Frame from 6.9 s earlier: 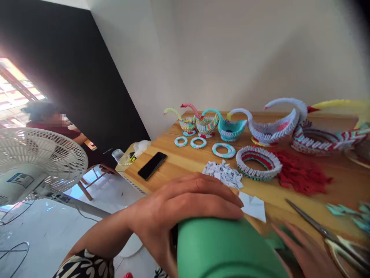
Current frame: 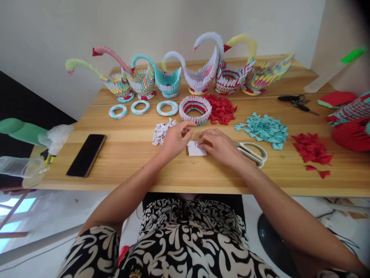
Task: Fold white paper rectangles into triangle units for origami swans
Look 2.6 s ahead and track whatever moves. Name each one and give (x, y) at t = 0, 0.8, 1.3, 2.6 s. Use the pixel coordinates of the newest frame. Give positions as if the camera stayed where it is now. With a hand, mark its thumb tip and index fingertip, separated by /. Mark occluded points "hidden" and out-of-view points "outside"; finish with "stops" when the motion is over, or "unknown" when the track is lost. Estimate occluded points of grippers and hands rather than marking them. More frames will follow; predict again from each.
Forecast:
small white paper rectangle: (195, 145) (193, 134) (195, 135) (200, 142)
left hand: (191, 131)/(195, 126) (190, 128)/(192, 129) (195, 137)/(194, 139) (196, 141)/(196, 136)
right hand: (201, 144)/(199, 145) (201, 136)/(199, 138) (199, 137)/(199, 133) (208, 142)/(203, 141)

